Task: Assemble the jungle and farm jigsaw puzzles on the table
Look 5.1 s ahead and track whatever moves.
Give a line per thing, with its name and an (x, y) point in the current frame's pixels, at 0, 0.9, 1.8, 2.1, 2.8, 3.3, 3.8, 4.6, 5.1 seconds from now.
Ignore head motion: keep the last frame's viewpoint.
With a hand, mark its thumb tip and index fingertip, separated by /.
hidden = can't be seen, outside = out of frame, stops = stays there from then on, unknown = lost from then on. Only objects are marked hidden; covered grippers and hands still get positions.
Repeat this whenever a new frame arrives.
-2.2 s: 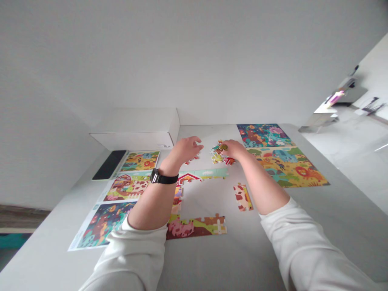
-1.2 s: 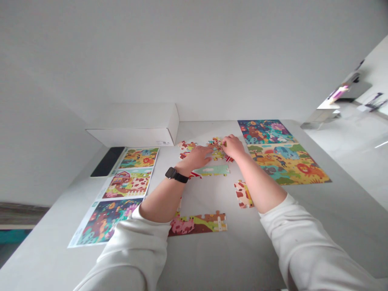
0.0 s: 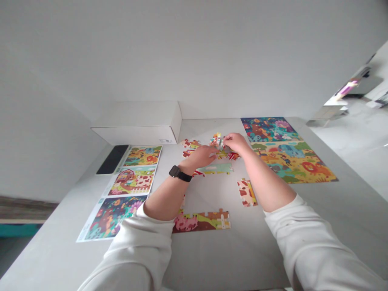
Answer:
pale green sky puzzle piece: (221, 141) (221, 133) (225, 142) (232, 153) (236, 164) stops
left hand: (215, 156)/(219, 152) (217, 139)/(214, 137) (218, 147)/(218, 146) (221, 152)/(221, 154) (225, 172)/(228, 166) (223, 170)/(230, 167) (223, 169)/(230, 168) (225, 170)/(230, 167) (214, 142)/(213, 142)
right hand: (225, 143)/(223, 143) (221, 137)/(228, 135) (225, 146)/(226, 141) (234, 154)/(234, 147) (239, 163)/(238, 160) (238, 164)/(236, 161) (238, 165)/(236, 161) (248, 154)/(245, 151) (256, 140)/(258, 128)

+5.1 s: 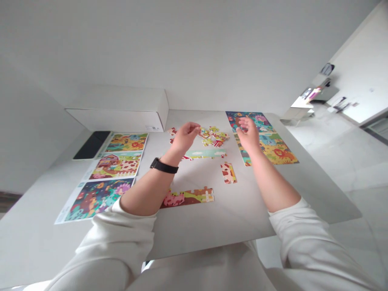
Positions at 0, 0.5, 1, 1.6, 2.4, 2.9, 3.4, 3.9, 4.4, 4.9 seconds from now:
white fence corner puzzle piece: hidden hidden hidden hidden hidden (223, 135) (224, 136) (222, 125) (221, 125) (236, 158)
left hand: (200, 129)/(199, 129) (182, 110)/(179, 128) (181, 115)/(176, 128) (178, 113)/(173, 128) (177, 115)/(173, 128) (178, 114)/(173, 127) (180, 115)/(175, 128) (181, 115)/(175, 129) (172, 103)/(173, 119) (204, 164)/(199, 163)
right hand: (237, 129)/(238, 118) (222, 128)/(220, 123) (210, 137)/(210, 134) (203, 139)/(204, 134) (210, 134)/(210, 124) (224, 134)/(223, 130) (222, 141)/(222, 135) (221, 124)/(224, 124) (218, 125)/(222, 125) (238, 160)/(240, 160)

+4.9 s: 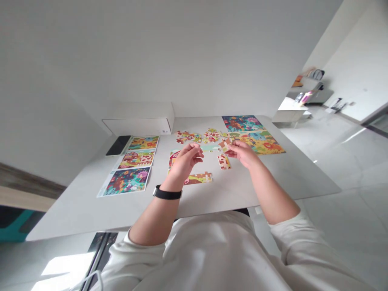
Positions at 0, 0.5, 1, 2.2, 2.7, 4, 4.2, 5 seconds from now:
white fence corner puzzle piece: (226, 145) (220, 157) (222, 162) (229, 173) stops
left hand: (200, 146)/(197, 148) (216, 160)/(211, 158) (216, 165)/(214, 162) (221, 181)/(228, 178) (221, 181)/(228, 178) (209, 179)/(210, 168) (208, 181)/(209, 172) (204, 160)/(204, 162)
right hand: (227, 146)/(230, 149) (220, 158)/(224, 161) (223, 162)/(225, 160) (228, 170)/(231, 169) (229, 170)/(228, 168) (227, 179)/(221, 160) (229, 181)/(221, 163) (225, 169)/(223, 158)

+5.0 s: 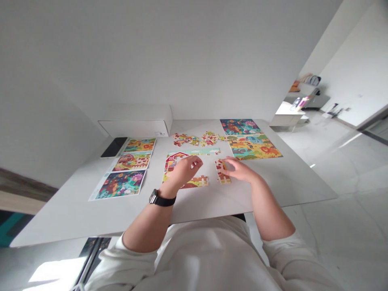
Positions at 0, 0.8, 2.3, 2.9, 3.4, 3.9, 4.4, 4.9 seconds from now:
white fence edge puzzle piece: hidden hidden (221, 137) (219, 131) (212, 153) (209, 156) (210, 157) (215, 168)
left hand: (201, 163)/(201, 165) (193, 129)/(192, 124) (192, 124)/(192, 121) (196, 133)/(197, 131) (203, 156)/(202, 159) (207, 158)/(202, 162) (205, 157)/(203, 163) (208, 167)/(207, 172)

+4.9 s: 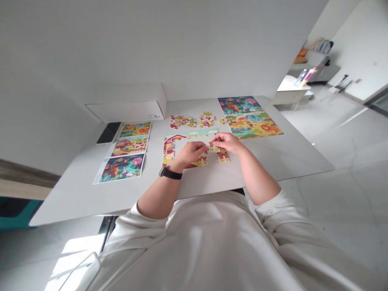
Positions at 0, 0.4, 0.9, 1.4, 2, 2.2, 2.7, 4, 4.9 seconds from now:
white fence edge puzzle piece: (213, 148) (214, 158) stops
left hand: (206, 147)/(205, 153) (205, 149)/(197, 155) (206, 157)/(201, 159) (205, 160)/(202, 159) (206, 160)/(203, 159) (206, 160)/(204, 159) (212, 164)/(218, 158) (211, 164)/(216, 162) (209, 160)/(211, 158)
right hand: (211, 145)/(212, 143) (210, 157)/(212, 154) (210, 159)/(210, 157) (212, 157)/(210, 156) (218, 154)/(221, 153) (217, 155)/(219, 155) (219, 154)/(216, 151) (220, 153)/(219, 150) (217, 157)/(216, 152)

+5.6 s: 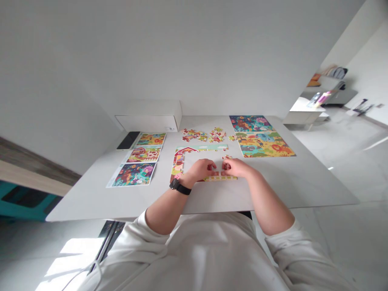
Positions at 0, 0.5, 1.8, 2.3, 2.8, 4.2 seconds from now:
yellow-green puzzle piece: hidden hidden hidden (197, 138) (210, 132) (221, 140)
left hand: (215, 174)/(215, 170) (216, 175)/(216, 169) (196, 136)/(195, 135) (198, 142)/(200, 137) (205, 133)/(204, 134) (205, 131)/(206, 133)
right hand: (223, 175)/(223, 171) (224, 176)/(224, 171) (221, 135)/(222, 135) (217, 134)/(218, 135) (214, 129)/(216, 133) (221, 141)/(223, 139)

